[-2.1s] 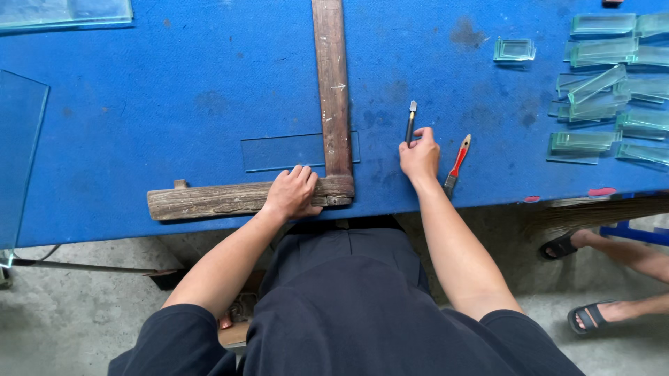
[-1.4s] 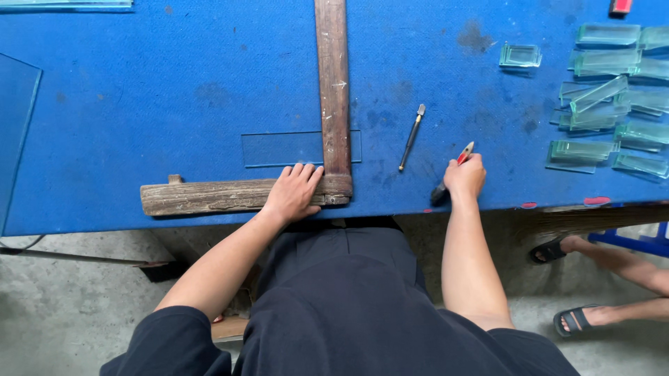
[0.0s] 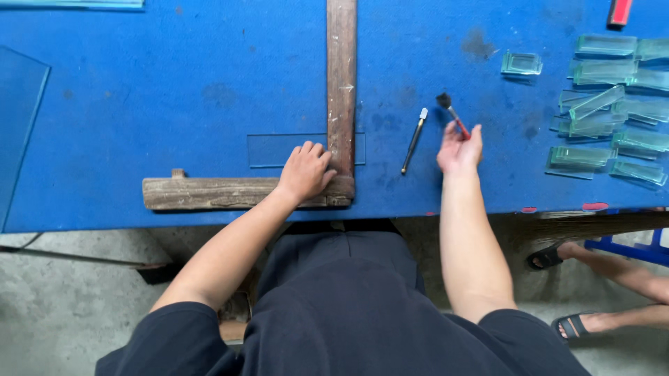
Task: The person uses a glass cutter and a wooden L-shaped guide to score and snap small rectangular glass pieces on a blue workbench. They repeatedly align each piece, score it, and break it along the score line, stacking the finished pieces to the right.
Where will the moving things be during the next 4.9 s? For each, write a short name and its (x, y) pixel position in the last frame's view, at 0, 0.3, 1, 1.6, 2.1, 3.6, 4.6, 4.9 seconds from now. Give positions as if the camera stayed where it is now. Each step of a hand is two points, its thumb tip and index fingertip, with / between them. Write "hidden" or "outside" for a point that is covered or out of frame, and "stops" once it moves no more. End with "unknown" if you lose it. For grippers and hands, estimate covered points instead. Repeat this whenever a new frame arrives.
wooden L-shaped guide: (341, 141) (341, 139) (340, 140) (339, 142) (341, 140) (340, 142) (328, 139) (281, 137)
black pen-style glass cutter: (414, 141) (415, 137) (392, 148) (362, 156) (363, 158) (366, 154) (426, 157) (426, 157)
red-handled brush: (456, 118) (451, 135) (451, 135) (451, 135) (451, 135) (451, 135) (449, 132) (459, 129)
left hand: (333, 175)/(326, 159) (345, 170)/(348, 132) (344, 177)/(349, 133) (342, 175)/(350, 133) (345, 159)/(351, 131) (342, 180)/(348, 133) (298, 209)/(317, 167) (246, 204)/(263, 166)
right hand: (479, 125)/(464, 133) (403, 142)/(419, 137) (388, 136)/(381, 134) (354, 148)/(356, 140) (356, 148)/(355, 144) (356, 145)/(356, 140) (448, 145)/(460, 132) (462, 139)/(464, 130)

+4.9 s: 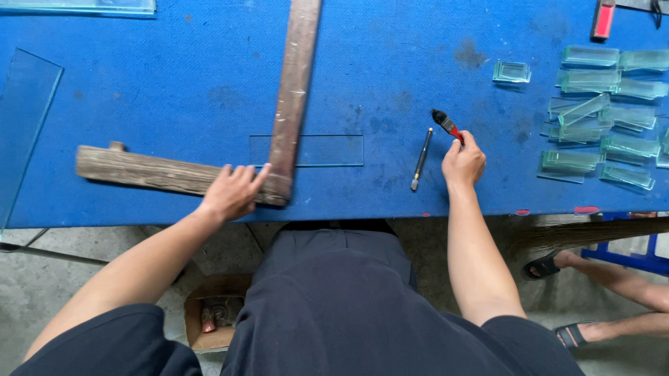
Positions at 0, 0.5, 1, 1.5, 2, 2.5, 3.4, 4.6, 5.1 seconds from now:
wooden L-shaped guide: (284, 141) (264, 142) stops
black pen-style glass cutter: (421, 159) (421, 159) (421, 159) (423, 160) (419, 133) (401, 129) (371, 148) (413, 118) (391, 133)
red-handled brush: (455, 133) (371, 189) (362, 191) stops
left hand: (249, 204)/(267, 167) (340, 174)/(349, 131) (344, 167)/(347, 136) (335, 162)/(332, 148) (332, 170)/(330, 149) (332, 171)/(329, 149) (330, 171)/(328, 149) (331, 174)/(330, 150) (327, 168)/(331, 130)
right hand: (457, 142)/(459, 134) (369, 196)/(373, 174) (358, 192)/(360, 174) (427, 165)/(418, 149) (407, 141)/(414, 138) (387, 132)/(390, 132) (361, 152)/(365, 150) (408, 133)/(411, 135) (354, 190)/(362, 179)

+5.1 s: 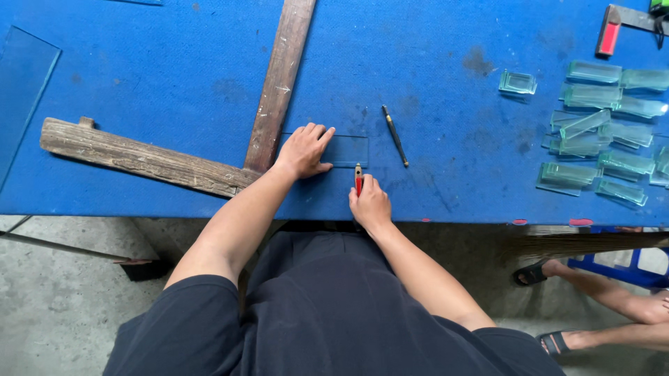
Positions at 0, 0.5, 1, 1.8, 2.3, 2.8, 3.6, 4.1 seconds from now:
wooden L-shaped guide: (264, 137) (264, 137) (264, 137) (264, 137) (264, 137) (260, 135) (304, 146) (329, 147)
red-handled brush: (359, 193) (355, 191) (355, 198) (355, 198) (355, 198) (355, 198) (448, 177) (456, 179)
small rectangular glass piece: hidden hidden hidden (368, 144) (432, 114) (523, 76) (522, 82) (522, 82)
left hand: (328, 167)/(334, 129) (332, 166)/(332, 132) (344, 124)/(324, 102) (346, 124)/(327, 99) (273, 112)/(242, 87) (265, 181)/(223, 154) (283, 216)/(279, 180) (316, 214)/(316, 179)
right hand: (353, 191)/(362, 180) (353, 186)/(360, 178) (374, 123)/(371, 117) (363, 164)/(362, 122) (425, 127)/(447, 95) (501, 87)/(540, 76) (446, 182)/(451, 174) (384, 165)/(387, 156)

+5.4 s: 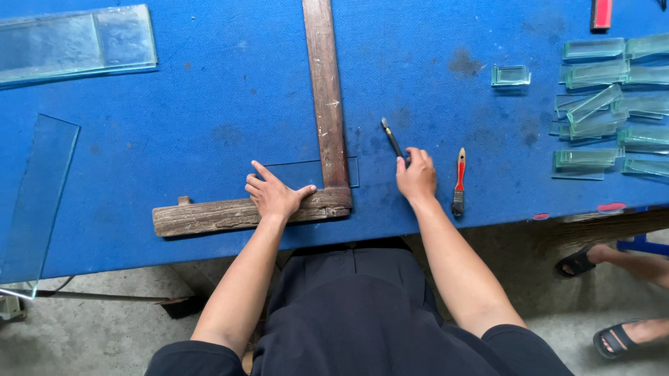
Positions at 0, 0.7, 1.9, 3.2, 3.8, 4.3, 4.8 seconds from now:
black pen-style glass cutter: (395, 145) (393, 148) (393, 148) (394, 146) (387, 178) (352, 187) (355, 179)
red-handled brush: (460, 184) (407, 160) (442, 148) stops
left hand: (316, 190)/(251, 164) (347, 216)/(335, 169) (337, 197)/(318, 158) (328, 211)/(315, 160) (344, 198)/(340, 160) (341, 205)/(344, 164) (342, 205)/(344, 164)
right hand: (400, 161)/(404, 153) (400, 155)/(400, 153) (428, 149)/(425, 156) (400, 156)/(398, 141) (378, 162)/(374, 172) (346, 183)/(348, 172) (348, 172)/(350, 163)

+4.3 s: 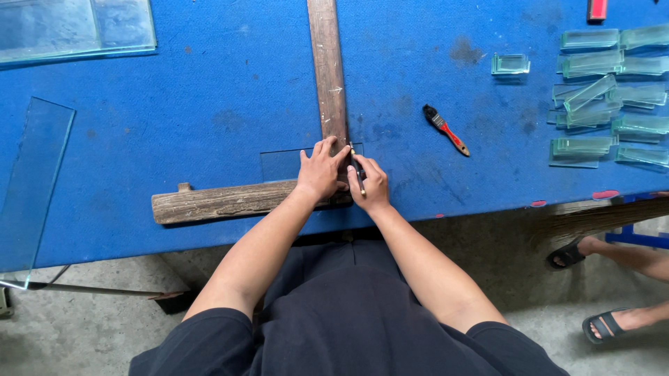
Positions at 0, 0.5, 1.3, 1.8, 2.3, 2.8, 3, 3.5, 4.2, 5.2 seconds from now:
wooden L-shaped guide: (334, 142) (335, 142) (336, 142) (336, 141) (336, 142) (336, 141) (335, 141) (337, 142) (324, 142) (263, 144)
black pen-style glass cutter: (358, 170) (360, 163) (359, 163) (360, 165) (360, 164) (360, 164) (361, 162) (364, 176) (437, 162) (485, 130)
red-handled brush: (446, 129) (446, 129) (446, 129) (446, 129) (446, 129) (446, 129) (446, 129) (446, 129) (446, 129) (377, 183)
left hand: (345, 190)/(347, 149) (346, 190)/(347, 149) (347, 190)/(347, 148) (346, 190)/(347, 148) (345, 191)/(346, 149) (346, 190)/(347, 148) (346, 190)/(347, 148) (346, 188)/(347, 147) (310, 212)/(318, 169) (335, 173)/(340, 129)
right hand: (350, 167)/(352, 156) (352, 156)/(353, 148) (353, 154)/(352, 147) (355, 157)/(354, 149) (354, 155)/(352, 149) (355, 155)/(353, 148) (354, 152)/(351, 147) (358, 168)/(354, 165) (423, 146)/(431, 148) (388, 190)/(372, 179)

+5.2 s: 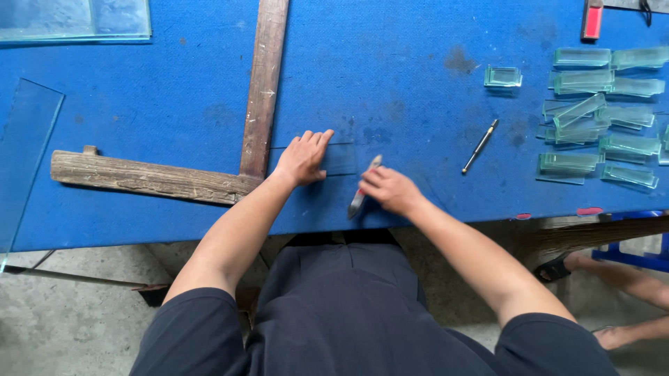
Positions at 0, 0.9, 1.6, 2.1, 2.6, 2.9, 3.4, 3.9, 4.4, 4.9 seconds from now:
wooden L-shaped guide: (255, 142) (255, 142) (255, 142) (255, 142) (255, 142) (255, 142) (255, 142) (253, 142) (316, 140) (318, 141)
red-handled brush: (364, 187) (345, 196) (345, 196) (345, 196) (345, 196) (345, 196) (345, 196) (346, 191) (419, 182) (416, 177)
small rectangular glass piece: hidden hidden hidden (346, 144) (349, 148) (432, 87) (505, 72) (500, 75) stops
left hand: (323, 175)/(330, 131) (323, 148)/(311, 123) (322, 144)/(305, 119) (324, 144)/(305, 117) (330, 170)/(329, 123) (330, 168)/(329, 120) (332, 171)/(327, 120) (214, 211)/(208, 169) (281, 209)/(276, 175) (297, 207)/(290, 177)
right hand: (374, 194)/(359, 183) (448, 141)/(448, 131) (352, 122)/(367, 107) (354, 125)/(361, 109) (352, 164)/(332, 128) (421, 100)/(461, 60) (492, 72)/(541, 61) (339, 195)/(346, 185) (416, 177)/(428, 170) (342, 159)/(330, 126)

